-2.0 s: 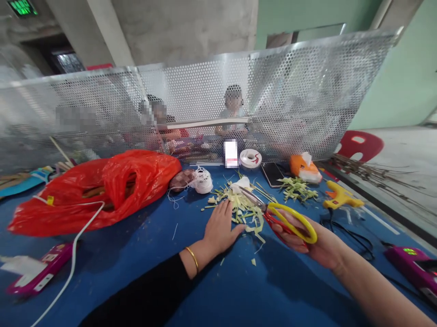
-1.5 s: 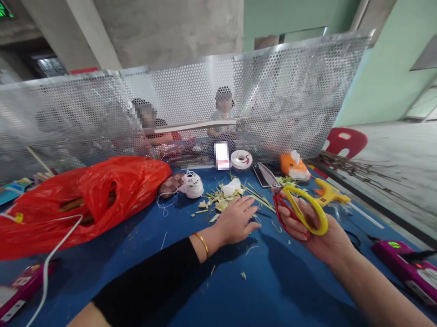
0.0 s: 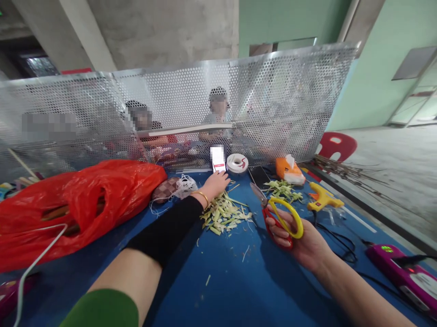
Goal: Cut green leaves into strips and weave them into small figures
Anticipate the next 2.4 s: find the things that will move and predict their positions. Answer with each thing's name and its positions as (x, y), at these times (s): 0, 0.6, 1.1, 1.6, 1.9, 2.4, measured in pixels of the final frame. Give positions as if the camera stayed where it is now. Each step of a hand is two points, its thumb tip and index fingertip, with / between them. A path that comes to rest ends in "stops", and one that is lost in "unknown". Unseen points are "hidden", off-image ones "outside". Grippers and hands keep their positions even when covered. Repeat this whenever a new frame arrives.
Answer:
red and yellow handled scissors: (276, 213) (273, 218) (278, 213) (272, 217) (272, 222) (266, 225)
left hand: (228, 187)/(232, 183) (221, 196)/(220, 190) (243, 195)/(240, 191) (228, 189)/(219, 188) (223, 217)/(211, 199) outside/(244, 275)
right hand: (274, 212)/(272, 213) (270, 216)/(269, 218) (276, 210)/(273, 211) (269, 215)/(268, 216) (265, 219)/(267, 221) (257, 226)/(258, 223)

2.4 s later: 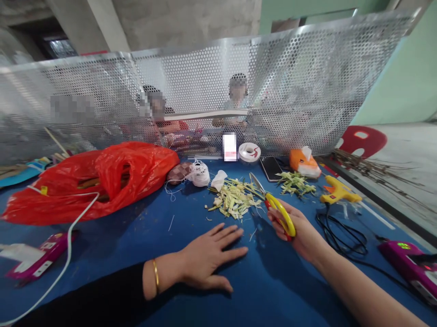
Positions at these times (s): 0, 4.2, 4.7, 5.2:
red and yellow handled scissors: (276, 209) (263, 217) stops
red plastic bag: (97, 182) hidden hidden (106, 180)
white cable with yellow tag: (70, 231) hidden (27, 285) (27, 285)
right hand: (267, 208)/(267, 207) (269, 222)/(267, 207) stops

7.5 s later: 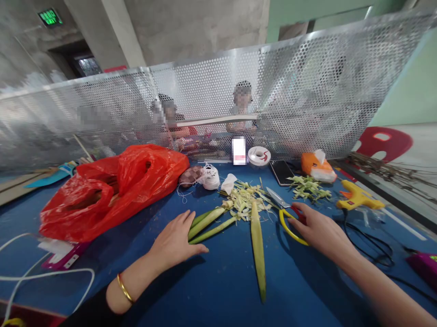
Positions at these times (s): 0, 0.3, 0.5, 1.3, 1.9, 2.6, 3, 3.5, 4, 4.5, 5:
bunch of long green leaves: (203, 225) (201, 221) (195, 208) (186, 211) stops
broad yellow-green leaf: (257, 248) (257, 248) (257, 248) (256, 236) (257, 221) (258, 215) (234, 209) (224, 213) (231, 211) (226, 235) (225, 240)
left hand: (204, 247)/(196, 214) (189, 230)/(198, 218) (187, 214)/(195, 204) (240, 204)/(243, 200) (255, 229)/(251, 234) (249, 232)/(248, 232) (249, 229)/(246, 221) (249, 227)/(251, 223) (249, 223)/(248, 231) (242, 226)/(247, 228) (245, 230)/(249, 231)
right hand: (291, 217)/(292, 206) (293, 219)/(294, 211) (294, 223)/(294, 214) (257, 221)/(248, 218) (253, 216)/(254, 223) (250, 223)/(253, 222) (247, 239)/(252, 235) (255, 229)/(252, 231) (259, 218)/(257, 224) (257, 224)/(255, 229) (254, 224)/(257, 231)

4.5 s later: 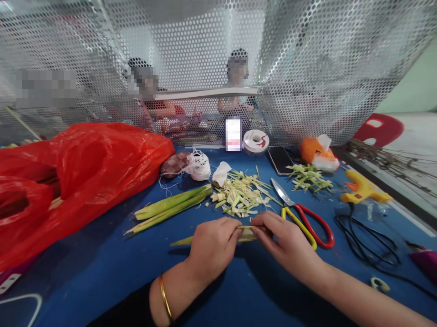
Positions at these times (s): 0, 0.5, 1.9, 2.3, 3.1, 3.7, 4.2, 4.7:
red and yellow handled scissors: (300, 216) (300, 216) (291, 224) (273, 240) (272, 244) (276, 250) (277, 255) (279, 255)
broad yellow-green leaf: (217, 237) (215, 244) (215, 217) (212, 219) (219, 221) (223, 225) stops
left hand: (238, 228)/(243, 230) (241, 234)/(246, 234) (223, 211)/(225, 212) (223, 211)/(226, 213) (229, 216)/(231, 218) (230, 219)/(232, 223) stops
right hand: (256, 227)/(253, 232) (253, 227)/(255, 235) (285, 241)/(271, 210) (275, 266)/(262, 232) (266, 258)/(262, 245) (268, 260)/(260, 241) (270, 254)/(259, 248) (269, 253)/(260, 250)

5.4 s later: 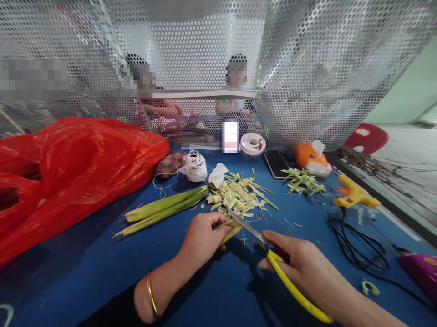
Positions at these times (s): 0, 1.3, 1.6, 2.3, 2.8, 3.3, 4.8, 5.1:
red and yellow handled scissors: (274, 258) (297, 249) stops
crumpled white tissue: (218, 175) (218, 175) (218, 175) (214, 177) (192, 220) (236, 190) (257, 221) (253, 224)
broad yellow-green leaf: (221, 233) (213, 199) (205, 211) (206, 210) (197, 199) (224, 243) (243, 220) (242, 223)
left hand: (231, 227)/(230, 233) (214, 208)/(206, 233) (220, 214)/(220, 213) (209, 206)/(208, 199) (204, 202)/(210, 205) (240, 245)/(242, 238) (226, 228)/(223, 236) (231, 233)/(226, 237)
right hand: (260, 261)/(257, 247) (237, 207)/(241, 215) (232, 215)/(232, 224) (222, 176)/(216, 177) (199, 255)/(187, 224) (242, 199)/(234, 184) (225, 227)/(223, 218) (227, 226)/(229, 218)

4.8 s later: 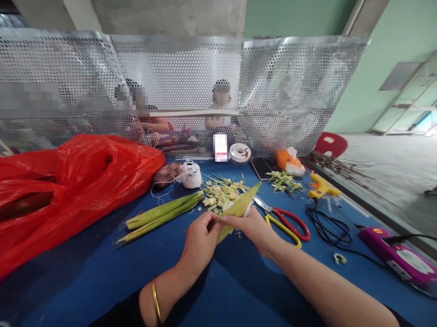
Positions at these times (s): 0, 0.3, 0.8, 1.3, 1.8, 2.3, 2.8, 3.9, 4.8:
crumpled white tissue: (247, 211) (245, 215) (263, 197) (238, 210) (239, 207) (241, 211) (239, 211) (238, 204) (230, 211)
broad yellow-green leaf: (236, 212) (236, 215) (234, 220) (226, 211) (227, 212) (226, 220) (222, 224) (227, 228) (219, 222)
left hand: (223, 221)/(221, 228) (227, 226)/(223, 230) (227, 229)/(221, 233) (229, 220)/(224, 222) (230, 223)/(227, 218) (231, 223)/(229, 220) (229, 221)/(226, 210) (234, 227)/(232, 218) (223, 213)/(215, 217)
right hand: (222, 217)/(220, 212) (224, 218)/(224, 213) (245, 191)/(250, 190) (240, 190)/(232, 202) (223, 215)/(224, 213) (229, 210)/(227, 207) (225, 218)/(227, 214) (231, 208)/(233, 205) (230, 204)/(224, 216)

